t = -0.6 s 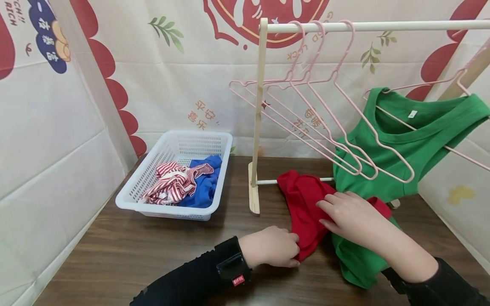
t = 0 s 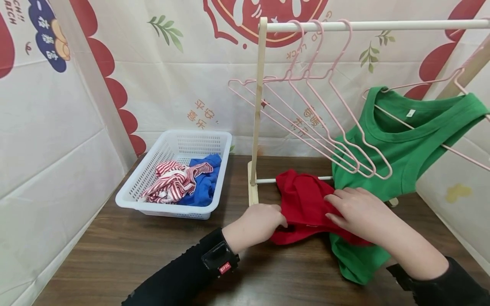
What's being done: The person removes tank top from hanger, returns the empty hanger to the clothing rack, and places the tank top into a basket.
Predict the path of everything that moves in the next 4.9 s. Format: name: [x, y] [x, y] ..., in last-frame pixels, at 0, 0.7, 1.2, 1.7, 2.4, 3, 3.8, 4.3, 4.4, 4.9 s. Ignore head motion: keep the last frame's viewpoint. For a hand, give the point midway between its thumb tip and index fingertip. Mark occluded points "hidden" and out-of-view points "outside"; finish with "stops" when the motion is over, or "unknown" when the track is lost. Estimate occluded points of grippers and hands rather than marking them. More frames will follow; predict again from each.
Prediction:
red tank top: [308, 208] [305, 206] [281, 192] [264, 188] [290, 201] [294, 205] [293, 210] [285, 204] [285, 202] [284, 193]
left hand: [288, 228] [263, 176] [240, 149] [226, 135] [293, 182] [303, 205] [288, 211] [287, 192] [287, 189] [282, 176]
right hand: [336, 211] [338, 209] [333, 209] [331, 206] [329, 204] [330, 204] [332, 205] [332, 198] [332, 197] [332, 189]

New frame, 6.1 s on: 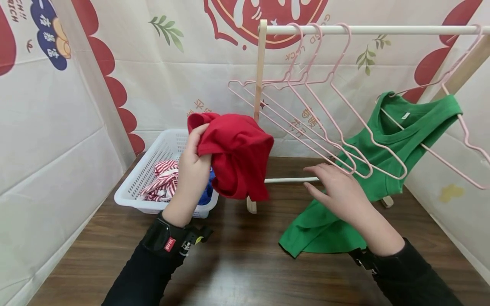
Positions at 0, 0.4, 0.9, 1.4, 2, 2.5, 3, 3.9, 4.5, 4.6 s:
red tank top: [236, 153] [207, 136] [177, 123] [181, 138] [189, 148] stops
left hand: [222, 131] [187, 115] [159, 110] [166, 129] [199, 153] [211, 159] [229, 160] [241, 158] stops
right hand: [313, 178] [303, 175] [299, 179] [299, 181] [298, 185] [297, 186] [295, 192] [396, 138] [473, 123] [476, 126]

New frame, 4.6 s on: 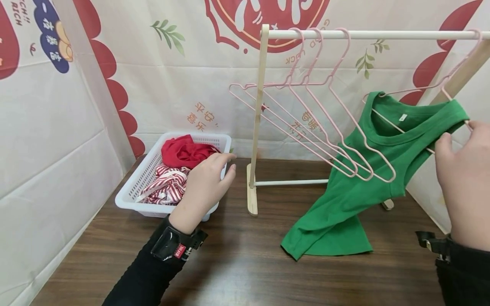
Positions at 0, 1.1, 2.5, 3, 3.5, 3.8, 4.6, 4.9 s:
green tank top: [370, 172] [364, 165] [352, 151] [349, 159] [345, 168] [343, 171] [331, 188] [327, 193]
pink wire hanger: [433, 121] [423, 119] [404, 102] [394, 120] [382, 135] [375, 140] [348, 158] [340, 167]
left hand: [242, 162] [241, 164] [256, 156] [259, 161] [260, 164] [264, 166] [264, 172] [259, 171]
right hand: [474, 128] [474, 149] [457, 138] [444, 152] [433, 164] [428, 166] [402, 179] [396, 184]

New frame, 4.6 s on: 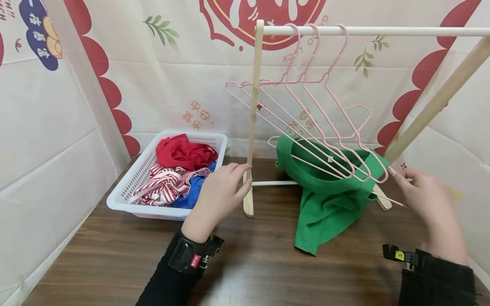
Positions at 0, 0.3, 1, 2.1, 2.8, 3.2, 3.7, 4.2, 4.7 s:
green tank top: [329, 189] [324, 193] [318, 205] [307, 211] [308, 212] stops
pink wire hanger: [346, 158] [338, 167] [322, 179] [305, 186] [311, 187] [316, 186] stops
left hand: [259, 173] [254, 172] [258, 173] [258, 184] [254, 185] [249, 183] [244, 178] [247, 183] [247, 184]
right hand: [401, 180] [395, 185] [376, 191] unknown

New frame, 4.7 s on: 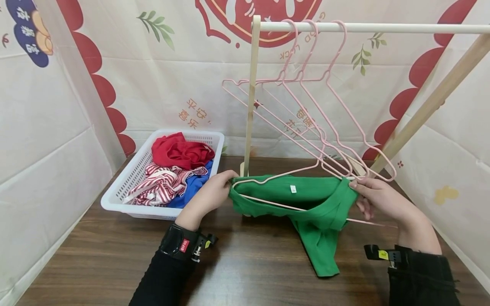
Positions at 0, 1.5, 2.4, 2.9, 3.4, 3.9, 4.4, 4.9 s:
pink wire hanger: [314, 185] [309, 183] [297, 176] [293, 173] [290, 168] [292, 167] [300, 174] [312, 171]
left hand: [244, 183] [249, 180] [238, 172] [234, 172] [233, 170] [235, 171] [244, 173] [243, 167]
right hand: [360, 190] [353, 189] [367, 192] [375, 196] [375, 193] [360, 181] [357, 190] [377, 187]

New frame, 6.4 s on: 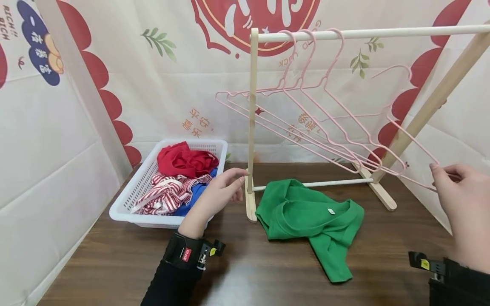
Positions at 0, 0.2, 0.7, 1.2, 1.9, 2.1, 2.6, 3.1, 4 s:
pink wire hanger: [379, 142] [394, 134] [401, 108] [371, 103] [345, 116] stops
left hand: [255, 175] [258, 177] [262, 182] [266, 185] [267, 187] [267, 188] [269, 188] [274, 191] [288, 212]
right hand: [447, 171] [458, 169] [463, 145] [428, 133] [402, 137] [403, 138] [410, 136] [388, 141] [323, 199]

